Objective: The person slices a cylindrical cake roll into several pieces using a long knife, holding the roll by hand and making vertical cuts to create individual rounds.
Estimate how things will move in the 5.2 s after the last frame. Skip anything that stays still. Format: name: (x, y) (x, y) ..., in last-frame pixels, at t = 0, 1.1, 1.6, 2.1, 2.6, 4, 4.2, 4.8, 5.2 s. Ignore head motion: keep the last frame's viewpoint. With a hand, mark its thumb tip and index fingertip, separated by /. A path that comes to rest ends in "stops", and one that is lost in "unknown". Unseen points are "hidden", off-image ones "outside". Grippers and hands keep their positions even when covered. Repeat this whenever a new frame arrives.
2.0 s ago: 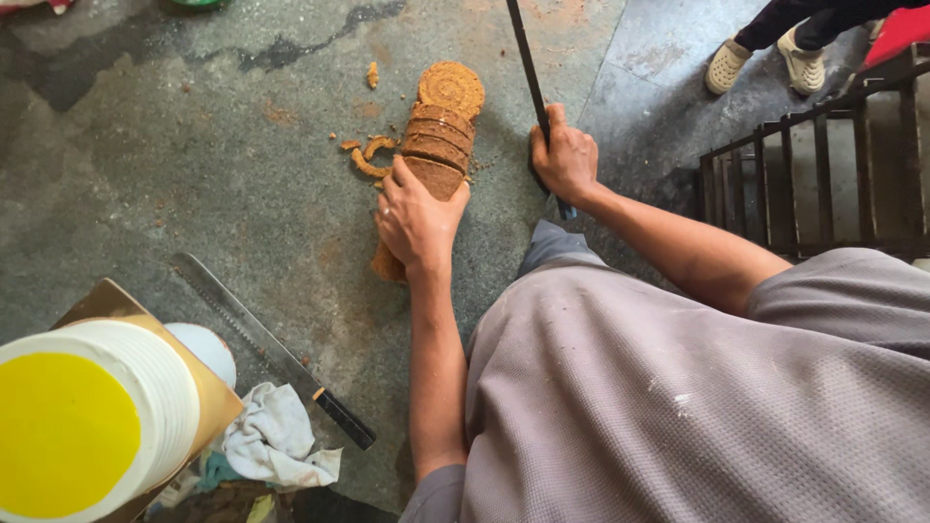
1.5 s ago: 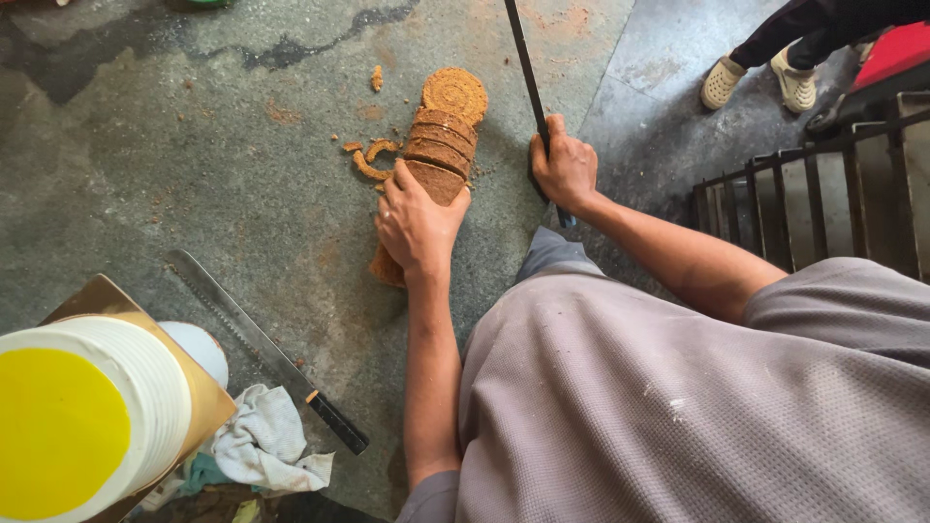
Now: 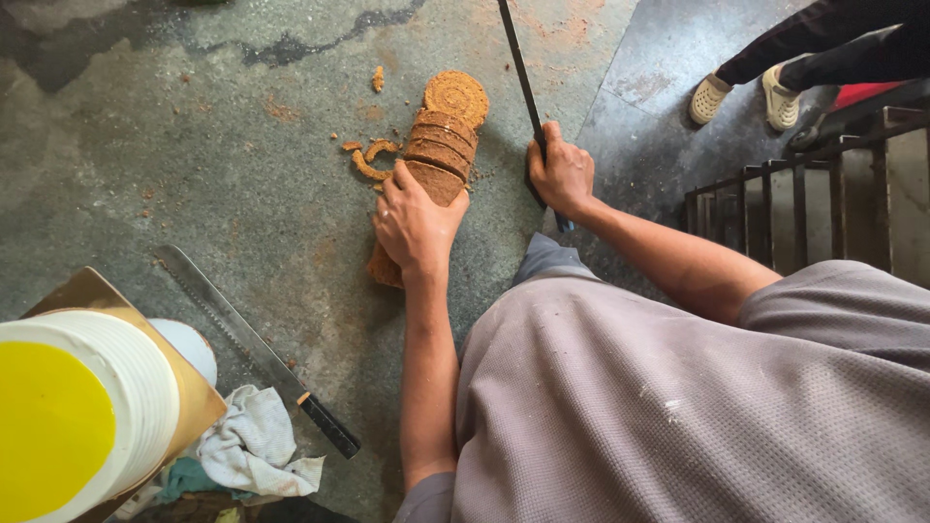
long dark knife with black handle: (529, 102) (529, 101) (530, 102) (525, 109) (520, 109) (456, 144) (468, 157) (475, 185) (474, 185)
left hand: (463, 193)/(395, 163) (464, 193)/(397, 164) (462, 213)/(385, 181) (416, 291)/(358, 281) (417, 287)/(359, 281) (446, 251)/(380, 233) (480, 219)/(403, 183) (460, 216)/(394, 190) (461, 217)/(392, 191)
right hand: (532, 142)/(544, 134) (533, 142)/(545, 135) (534, 142)/(544, 137) (533, 150)/(543, 142) (526, 151)/(535, 148) (500, 170)/(497, 160) (514, 178)/(508, 165) (518, 204)/(506, 186) (518, 208)/(506, 188)

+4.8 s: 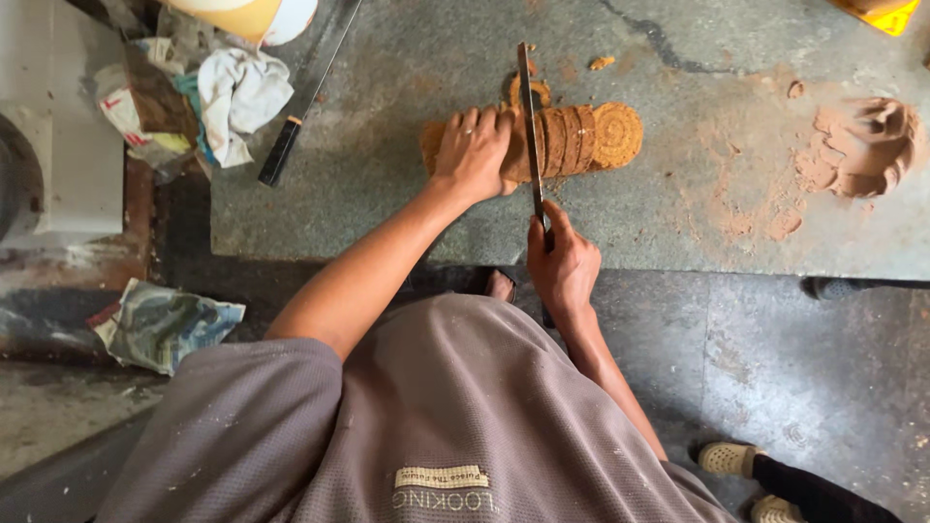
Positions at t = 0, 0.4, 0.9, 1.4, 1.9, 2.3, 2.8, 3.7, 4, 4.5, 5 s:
long dark knife with black handle: (535, 174) (534, 175) (532, 176) (534, 170) (534, 170) (530, 159) (530, 189) (528, 194) (524, 188) (525, 200) (528, 195)
right hand: (535, 223)/(547, 204) (532, 225)/(545, 206) (531, 223)/(543, 205) (533, 224)/(543, 206) (532, 221)/(541, 204) (529, 208)/(536, 196) (529, 226)/(536, 213) (527, 228)/(534, 214) (522, 223)/(528, 209) (525, 237)/(532, 223) (525, 227)/(533, 213)

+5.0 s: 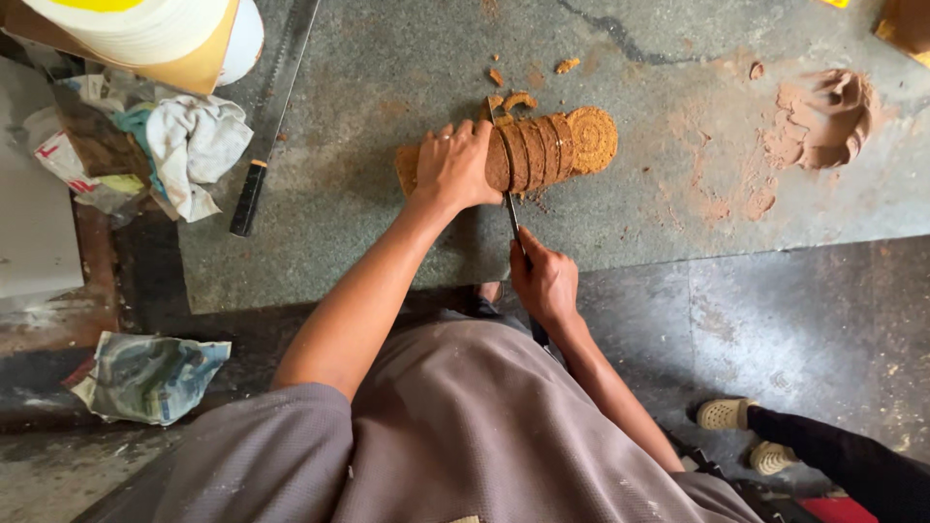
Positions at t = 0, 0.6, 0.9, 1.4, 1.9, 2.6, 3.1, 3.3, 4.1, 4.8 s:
long dark knife with black handle: (513, 215) (621, 154) (627, 181) (623, 180) (626, 184) (620, 184) (618, 182) (615, 186) (623, 183) (613, 193)
left hand: (495, 206)/(479, 128) (503, 197)/(492, 129) (506, 199)/(494, 129) (510, 200)/(499, 129) (515, 199)/(503, 127) (513, 200)/(499, 127) (511, 199)/(496, 127) (509, 199)/(493, 129) (514, 192)/(497, 124) (506, 203)/(491, 133)
right hand: (514, 248)/(519, 232) (599, 208)/(611, 191) (612, 211)/(625, 202) (606, 213)/(618, 205) (610, 210)/(624, 202) (606, 211)/(618, 202) (603, 211)/(615, 202) (600, 212)/(612, 203) (608, 209)/(621, 202) (601, 214)/(613, 210)

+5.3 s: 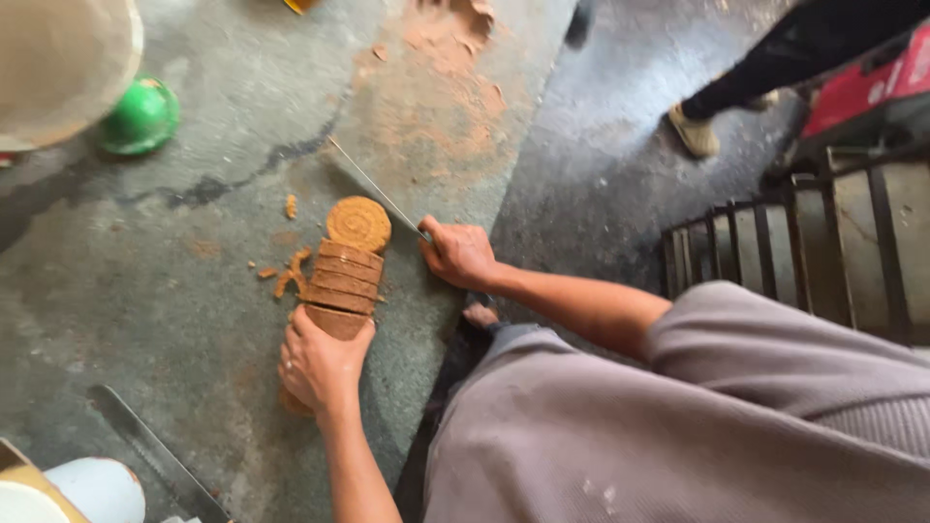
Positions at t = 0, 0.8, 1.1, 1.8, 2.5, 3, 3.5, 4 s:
long dark knife with black handle: (407, 222) (402, 212) (401, 214) (401, 202) (399, 194) stops
left hand: (367, 318)/(298, 308) (366, 311)/(299, 300) (365, 313)/(299, 302) (362, 310)/(296, 297) (360, 312)/(293, 300) (354, 316)/(290, 304) (354, 336)/(268, 327) (350, 400)/(269, 399)
right hand: (418, 240)/(421, 226) (417, 233)/(420, 222) (415, 232)/(419, 221) (409, 222)/(416, 215) (408, 219)/(416, 214) stops

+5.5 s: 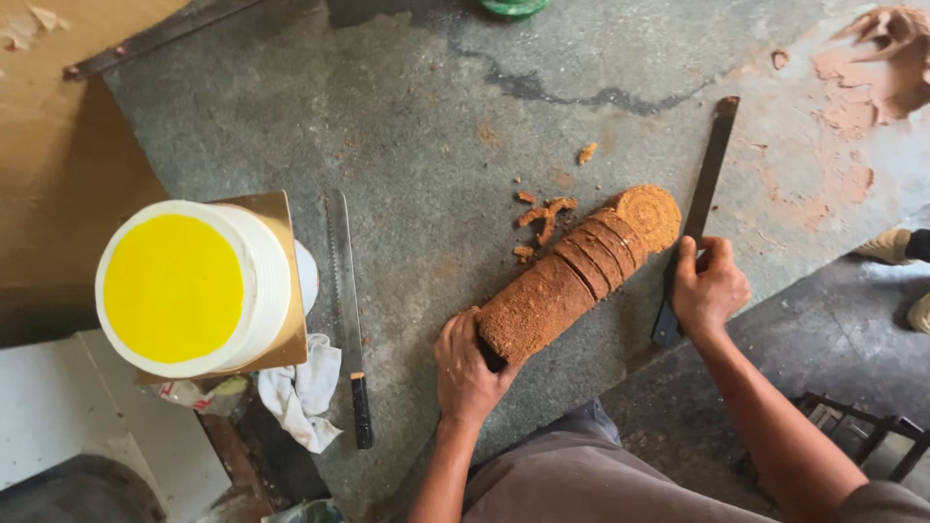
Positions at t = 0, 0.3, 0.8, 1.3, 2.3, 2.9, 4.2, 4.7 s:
long dark knife with black handle: (696, 222) (694, 218) (697, 220) (676, 210) (669, 220) (669, 219) (667, 211) (672, 208)
left hand: (525, 348)/(471, 307) (524, 349)/(471, 308) (527, 349)/(477, 309) (532, 338)/(478, 301) (534, 336)/(468, 307) (531, 336)/(466, 312) (542, 336)/(475, 299) (541, 338)/(470, 300)
right hand: (686, 236)/(700, 244) (684, 235)/(697, 244) (684, 237)/(698, 245) (672, 236)/(682, 237) stops

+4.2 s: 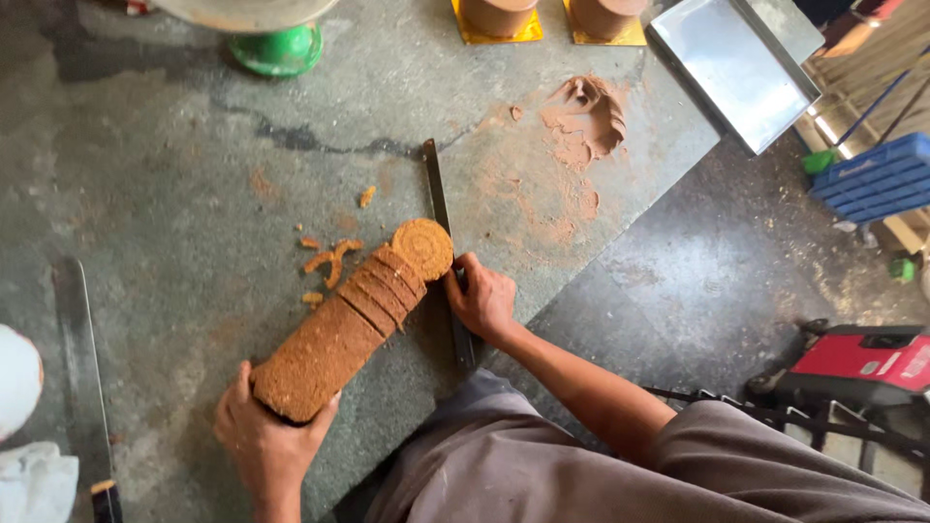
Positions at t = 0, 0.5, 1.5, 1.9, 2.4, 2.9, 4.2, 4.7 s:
long dark knife with black handle: (448, 250) (451, 247) (446, 242) (455, 266) (450, 283) (451, 291) (453, 292) (454, 274)
left hand: (335, 392)/(246, 365) (337, 394)/(246, 367) (323, 395)/(236, 370) (330, 393)/(252, 371) (338, 392)/(255, 373) (340, 390)/(246, 374) (336, 395)/(249, 388) (338, 394)/(242, 392)

